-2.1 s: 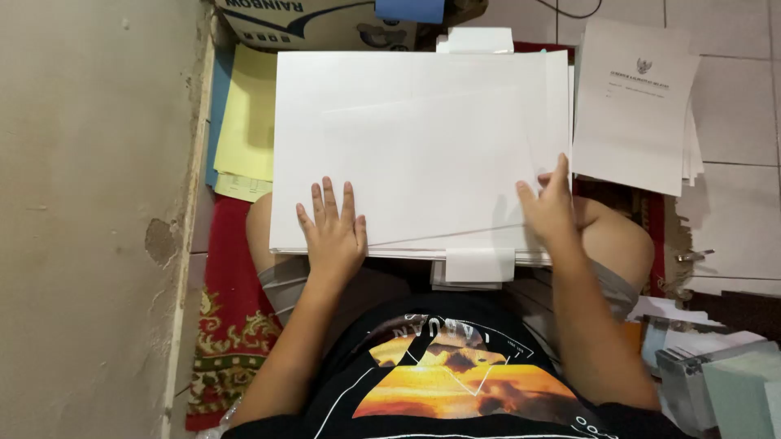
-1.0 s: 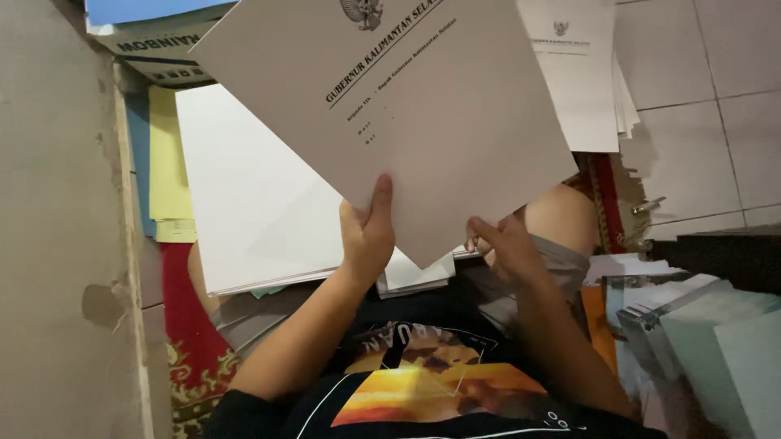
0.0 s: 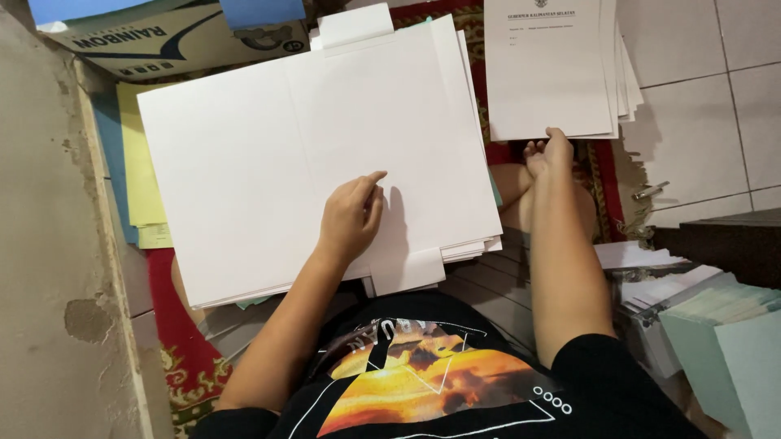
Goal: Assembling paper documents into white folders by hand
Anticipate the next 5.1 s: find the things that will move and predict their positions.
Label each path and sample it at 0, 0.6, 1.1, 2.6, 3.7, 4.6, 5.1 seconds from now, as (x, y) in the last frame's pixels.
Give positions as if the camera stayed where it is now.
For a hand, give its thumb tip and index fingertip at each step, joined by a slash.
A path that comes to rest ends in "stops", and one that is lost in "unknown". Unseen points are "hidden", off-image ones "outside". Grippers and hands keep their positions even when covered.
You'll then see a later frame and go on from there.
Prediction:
white folder with Garuda emblem: (317, 161) (317, 161) (322, 164) (320, 165) (320, 165) (272, 173) (266, 170)
left hand: (378, 191)/(385, 175) (378, 191)/(385, 179) (386, 241)/(393, 208) (374, 253)/(365, 208) (415, 260)/(414, 219) (382, 254)/(399, 228) (374, 260)/(395, 240)
right hand: (548, 127)/(548, 138) (559, 113)/(550, 123) (451, 236)/(443, 228) (367, 217)/(363, 176) (484, 197)/(495, 164) (403, 230)/(418, 186) (397, 181)/(406, 142)

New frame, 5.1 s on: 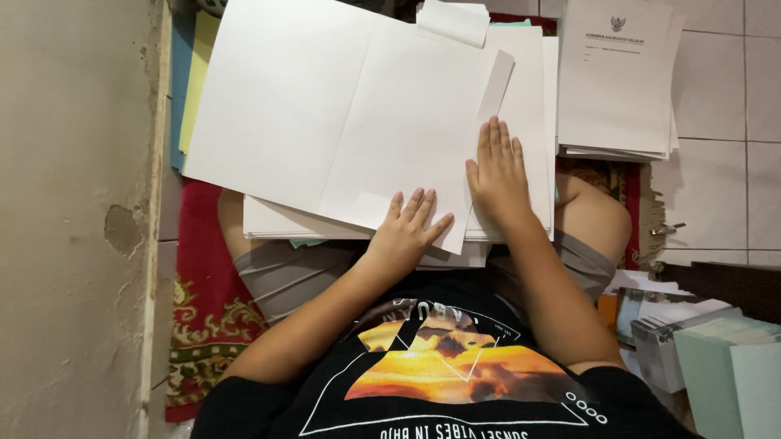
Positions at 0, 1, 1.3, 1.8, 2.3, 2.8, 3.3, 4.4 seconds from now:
white folder with Garuda emblem: (348, 122) (351, 115) (348, 114) (348, 115) (476, 195) (409, 142) stops
left hand: (427, 232)/(453, 215) (426, 234)/(454, 212) (426, 233)/(454, 211) (429, 229)/(459, 210) (394, 277)/(423, 274) (307, 108)/(299, 91) (347, 116)/(317, 98) (358, 122)/(356, 95)
right hand: (468, 161)/(483, 127) (466, 162)/(485, 124) (465, 166)/(482, 127) (474, 127)/(493, 89) (570, 152)/(568, 137) (501, 141)/(523, 118) (373, 163)/(386, 123) (370, 134)/(385, 91)

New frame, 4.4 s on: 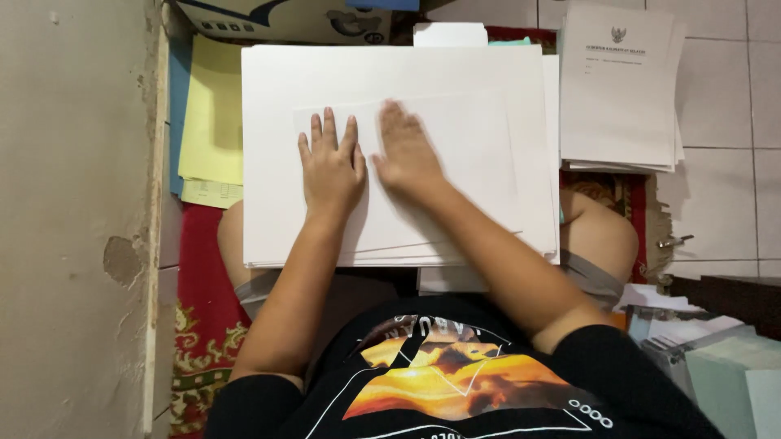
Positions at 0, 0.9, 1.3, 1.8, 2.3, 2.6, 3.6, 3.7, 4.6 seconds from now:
left hand: (357, 148)/(354, 121) (407, 217)/(391, 180) (386, 137)/(364, 101) (353, 150)/(328, 119) (347, 209)/(322, 176) (376, 135)/(361, 101) (388, 228)/(368, 191) (371, 211)/(352, 174) (328, 155)/(299, 122)
right hand: (370, 158)/(384, 114) (482, 191)/(502, 156) (450, 138)/(463, 101) (470, 134)/(484, 98) (494, 189)/(506, 153) (447, 128)/(465, 94) (453, 218)/(467, 180) (467, 202)/(483, 164) (491, 150)/(508, 118)

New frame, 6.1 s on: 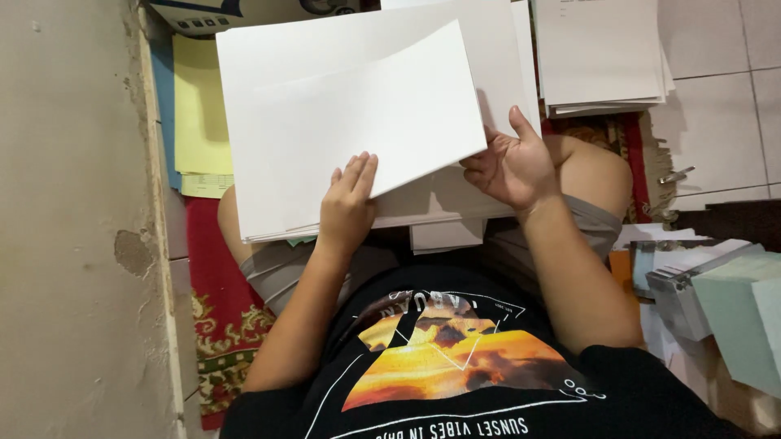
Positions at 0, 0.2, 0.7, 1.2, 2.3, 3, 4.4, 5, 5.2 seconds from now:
white folder with Garuda emblem: (366, 132) (346, 96) (484, 66) (586, 38) (587, 23) stops
white folder with house logo: (427, 193) (427, 193) (427, 193) (427, 193) (374, 121) (312, 117) (347, 129) stops
left hand: (366, 191)/(377, 158) (341, 178)/(346, 167) (408, 152)/(417, 132) (429, 154)/(433, 124) (426, 167)/(430, 143) (168, 150)/(255, 115) (393, 74)/(387, 40) (386, 73)/(378, 39) (390, 76)/(380, 41)
right hand: (519, 106)/(473, 129) (496, 133)/(446, 145) (548, 163)/(555, 162) (586, 89)/(595, 89) (504, 176)/(532, 159) (413, 207)/(377, 174) (420, 160)/(422, 118) (400, 104)/(402, 65) (425, 181)/(427, 142)

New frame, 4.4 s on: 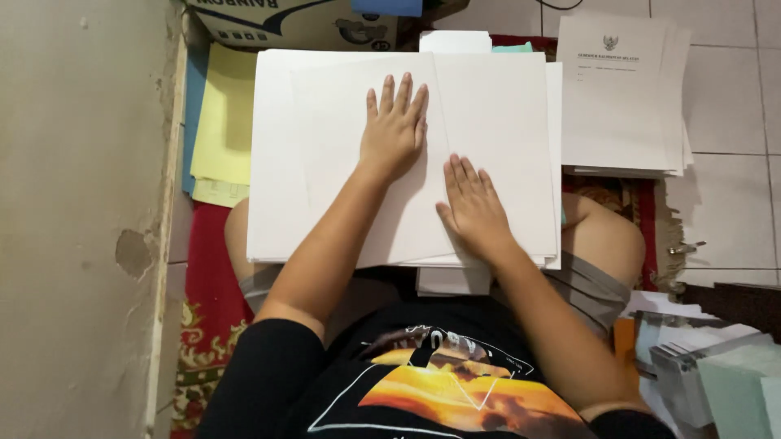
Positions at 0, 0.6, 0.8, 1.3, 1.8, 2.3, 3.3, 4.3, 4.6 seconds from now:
left hand: (425, 118)/(424, 84) (418, 115)/(415, 81) (422, 119)/(417, 84) (447, 126)/(445, 92) (410, 54)/(401, 34) (414, 63)/(400, 41) (451, 91)/(446, 55) (414, 92)/(388, 62) (434, 115)/(439, 85)
right hand: (439, 204)/(447, 164) (428, 148)/(436, 111) (441, 227)/(449, 188) (444, 233)/(453, 192) (433, 168)/(443, 129) (422, 118)/(430, 82) (443, 237)/(456, 194) (432, 118)/(436, 80) (446, 208)/(455, 169)

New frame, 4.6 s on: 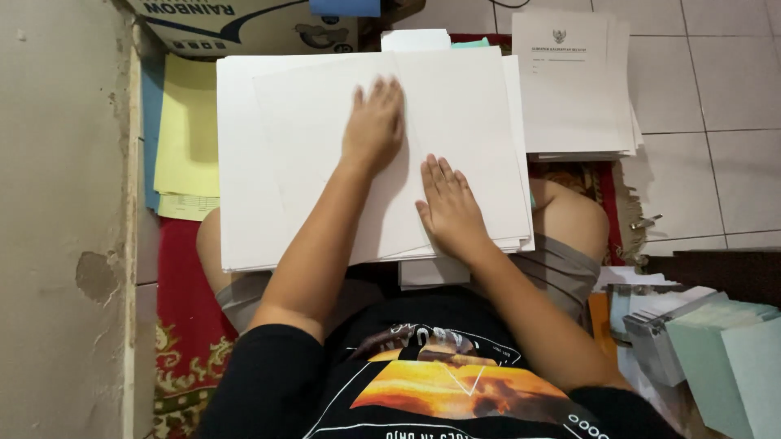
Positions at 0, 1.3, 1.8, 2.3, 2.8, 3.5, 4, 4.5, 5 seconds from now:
white folder with house logo: (339, 165) (344, 157) (384, 126) (651, 65) (566, 79) (578, 74) (574, 86) stops
unfolded white folder sheet: (464, 137) (464, 137) (464, 137) (464, 137) (464, 137) (464, 137) (363, 161) (345, 163) (345, 162)
left hand: (398, 112)/(400, 83) (398, 159)/(389, 123) (395, 166)/(397, 127) (407, 138)/(410, 112) (415, 135)/(407, 112) (413, 138)/(407, 113) (414, 144)/(411, 119) (432, 165)/(461, 134) (439, 165)/(470, 139)
right hand: (418, 202)/(424, 164) (424, 202)/(429, 174) (433, 176)/(434, 160) (589, 86)/(599, 47) (504, 114)/(524, 96) (529, 109)/(541, 101) (499, 198)/(519, 172) (481, 210)/(476, 174) (480, 210)/(477, 177)

